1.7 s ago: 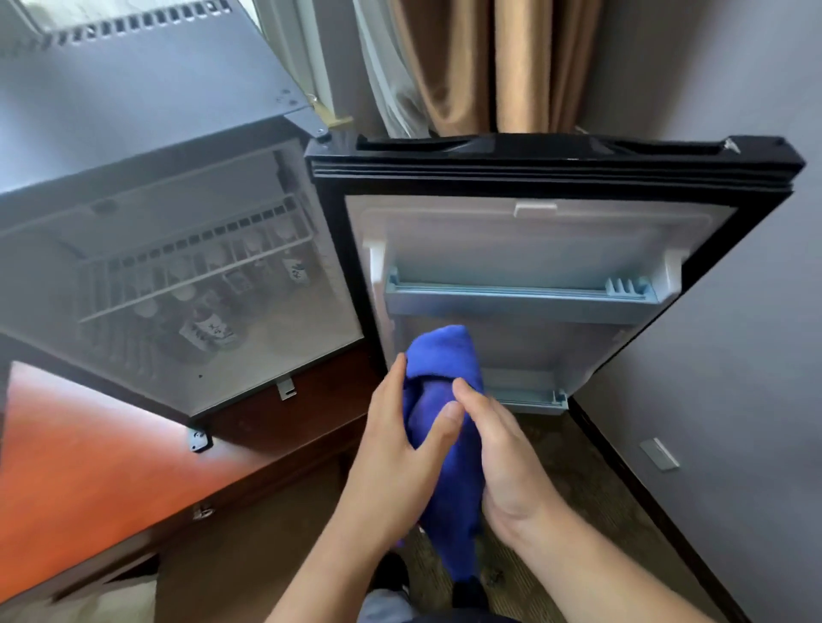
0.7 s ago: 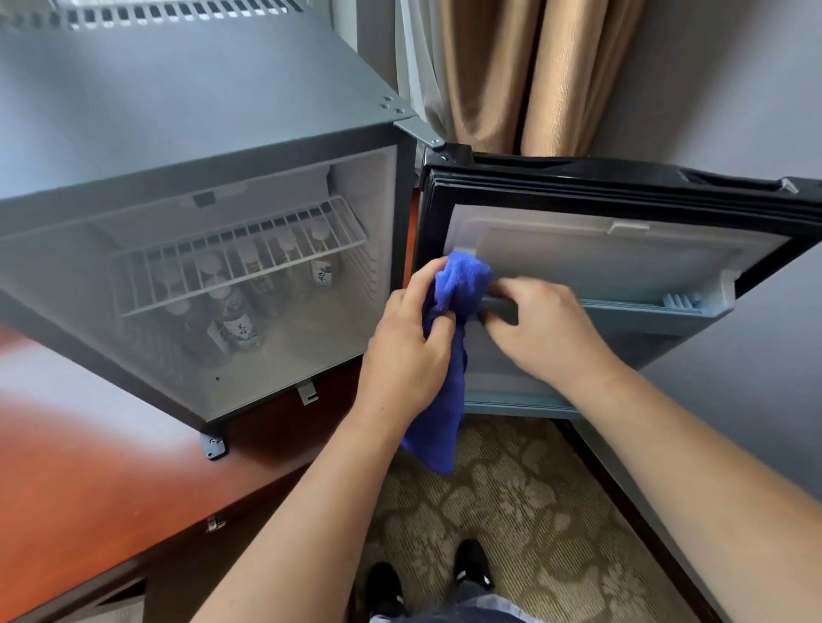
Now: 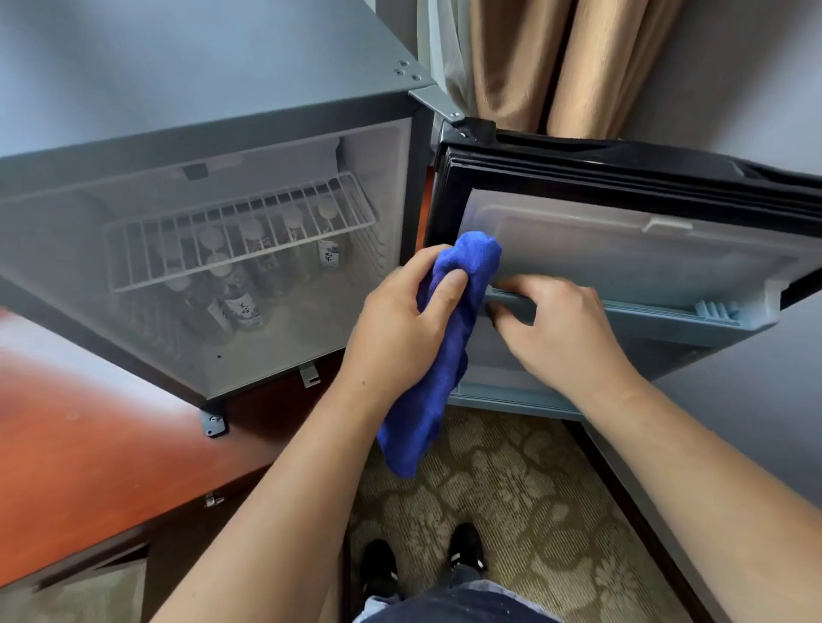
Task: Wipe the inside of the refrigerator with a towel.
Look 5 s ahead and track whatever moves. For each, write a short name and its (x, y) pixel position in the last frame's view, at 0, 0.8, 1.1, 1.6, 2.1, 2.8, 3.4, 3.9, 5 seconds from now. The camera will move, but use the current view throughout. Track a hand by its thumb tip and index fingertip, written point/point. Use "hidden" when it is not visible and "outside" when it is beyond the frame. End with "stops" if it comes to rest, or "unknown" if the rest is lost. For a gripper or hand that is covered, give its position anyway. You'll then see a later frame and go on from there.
blue towel: (443, 347) (417, 420) (416, 436) (431, 384) (441, 368) (422, 287) (396, 193) (426, 239) (463, 249)
left hand: (453, 274)/(464, 251) (424, 364)/(426, 358) (422, 383)/(426, 382) (440, 317)/(451, 311) (448, 296)/(454, 279) (417, 195)/(429, 175) (414, 74)/(424, 32) (493, 104)/(463, 133) (521, 108)/(492, 143)
right hand: (493, 302)/(489, 289) (493, 297)/(490, 292) (493, 300)/(494, 293) (492, 302)/(495, 293) (490, 304)/(492, 288) (487, 311)/(492, 290) (559, 179)/(547, 175) (507, 205)/(555, 125) (566, 222)/(638, 116)

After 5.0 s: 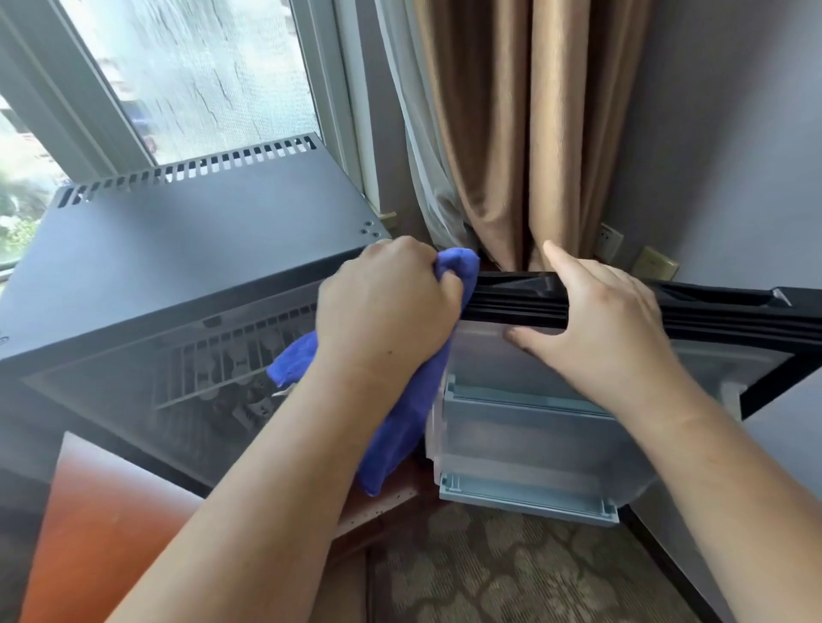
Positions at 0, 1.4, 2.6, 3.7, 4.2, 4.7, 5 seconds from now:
blue towel: (405, 372) (628, 397) (351, 461) (390, 456) (383, 408) (408, 490) (408, 495)
left hand: (436, 265)/(421, 288) (698, 292)/(668, 313) (338, 392)/(350, 391) (394, 393)/(404, 396) (382, 345)/(391, 335) (402, 439)/(410, 446) (402, 440)/(409, 450)
right hand: (503, 336)/(550, 247) (740, 386)/(722, 385) (404, 427)/(389, 431) (378, 403)/(363, 415) (348, 357)/(335, 371) (367, 471)/(356, 483) (389, 482)/(376, 490)

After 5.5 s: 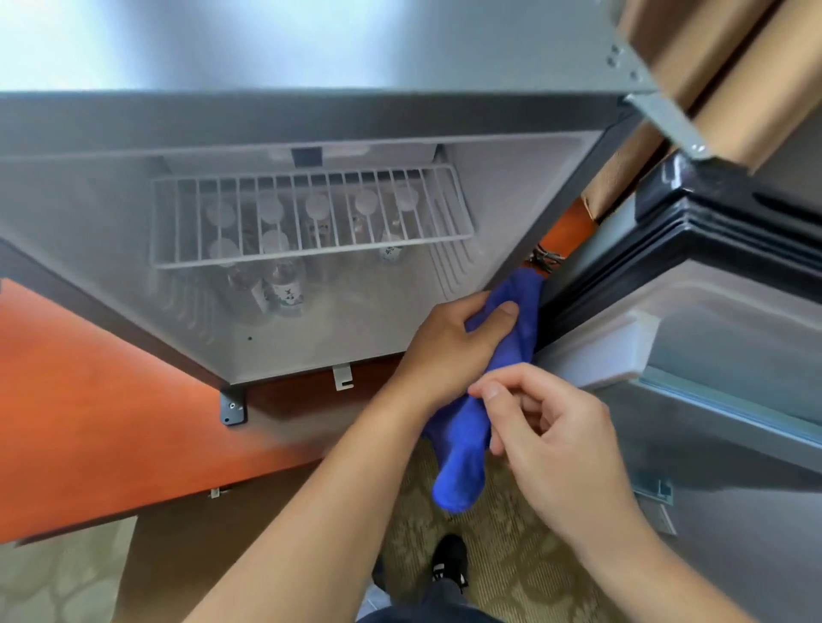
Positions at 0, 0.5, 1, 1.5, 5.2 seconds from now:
blue towel: (482, 385) (475, 393) (439, 431) (468, 462) (508, 516)
left hand: (511, 301)/(514, 325) (488, 325)/(493, 343) (443, 375)/(446, 385) (456, 402)/(460, 410) (503, 462)/(501, 462)
right hand: (489, 384)/(477, 399) (486, 407)/(475, 419) (458, 446)/(457, 440) (483, 465)/(495, 454) (578, 472)/(570, 436)

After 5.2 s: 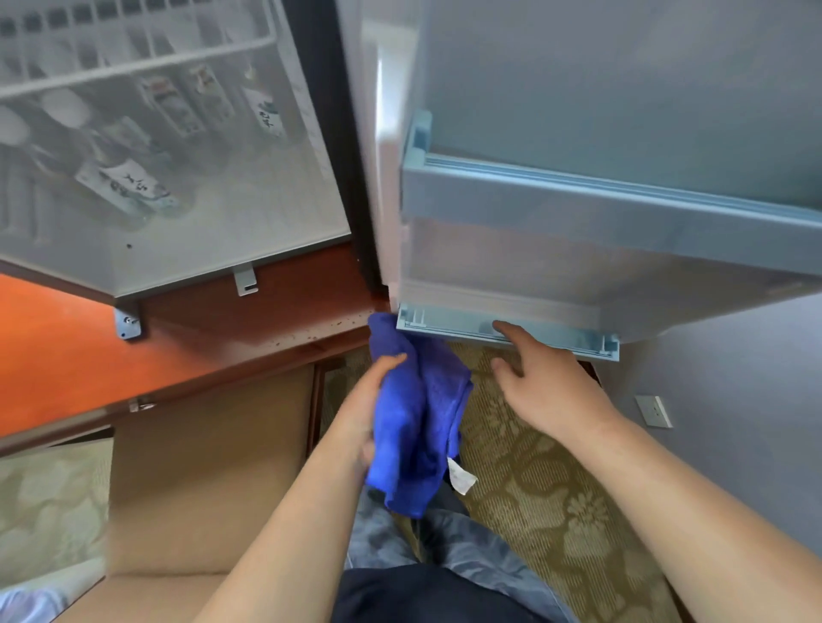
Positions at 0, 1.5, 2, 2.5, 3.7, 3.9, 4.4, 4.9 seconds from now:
blue towel: (416, 409) hidden hidden (459, 371) (255, 99) (289, 180) outside (288, 166)
right hand: (486, 354)/(485, 316) (531, 353)/(505, 317) (521, 347)/(503, 309) (520, 362)/(505, 321) outside outside/(326, 33) (350, 39)/(339, 52) (344, 67)/(319, 70)

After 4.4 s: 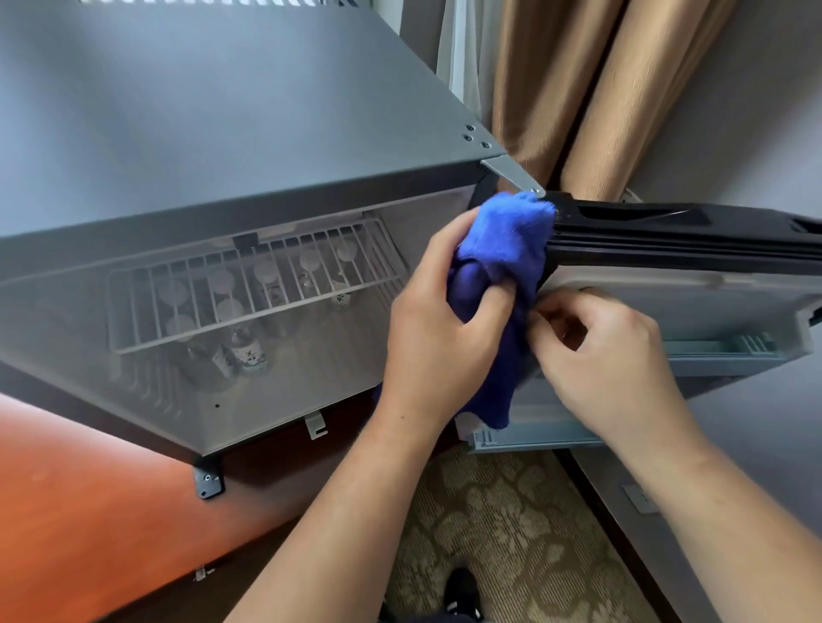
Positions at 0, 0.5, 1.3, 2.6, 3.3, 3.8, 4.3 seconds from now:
blue towel: (501, 302) (465, 363) (502, 313) (458, 358) (459, 468) (422, 322) (429, 334)
left hand: (497, 284)/(489, 221) (464, 320)/(458, 287) (583, 170)/(573, 185) (461, 221)/(491, 195) (457, 378)/(492, 348) (394, 246)/(402, 242) (408, 277)/(409, 275)
right hand: (535, 320)/(528, 324) (525, 327)/(518, 331) (616, 240)/(605, 196) (608, 243)/(597, 203) (612, 280)/(600, 243) (488, 345)/(467, 341) (467, 381)/(449, 362)

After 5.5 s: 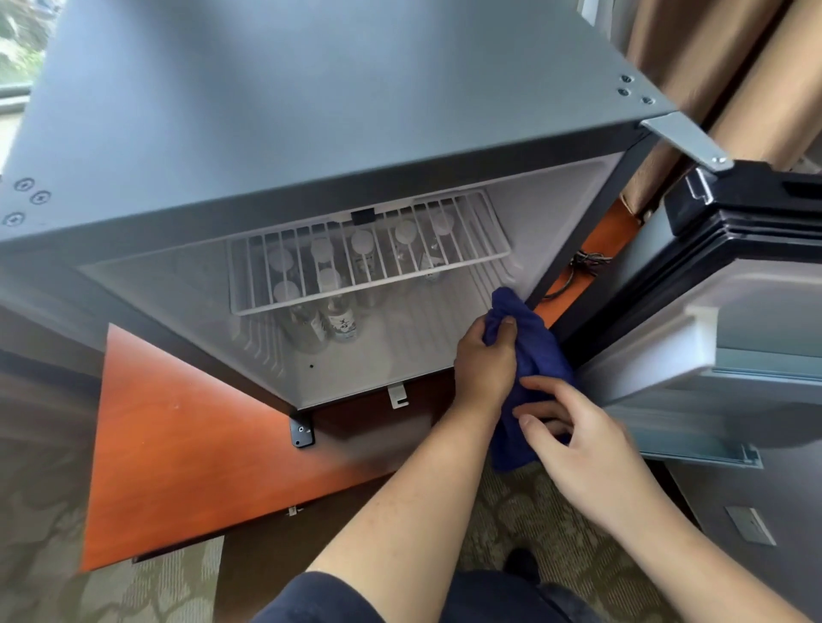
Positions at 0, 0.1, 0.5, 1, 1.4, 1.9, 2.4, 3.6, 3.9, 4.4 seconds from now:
blue towel: (527, 366) (520, 367) (485, 307) (492, 310) (484, 360) (475, 390) (424, 395) (430, 399) (378, 409) (341, 388)
left hand: (509, 320)/(515, 326) (498, 321)/(495, 317) (460, 284)/(451, 269) (474, 281)/(467, 265) (480, 330)/(463, 308) (473, 359)/(461, 330) (419, 361)/(406, 337) (415, 368)/(390, 350) (366, 382)/(335, 368) (338, 390)/(313, 367)
right hand: (525, 420)/(517, 385) (522, 420)/(514, 384) (493, 402)/(487, 348) (493, 394)/(484, 347) (488, 397)/(486, 354) (472, 434)/(466, 388) (451, 427)/(448, 391) (440, 426)/(443, 393) (380, 438)/(384, 383) (339, 391)/(335, 346)

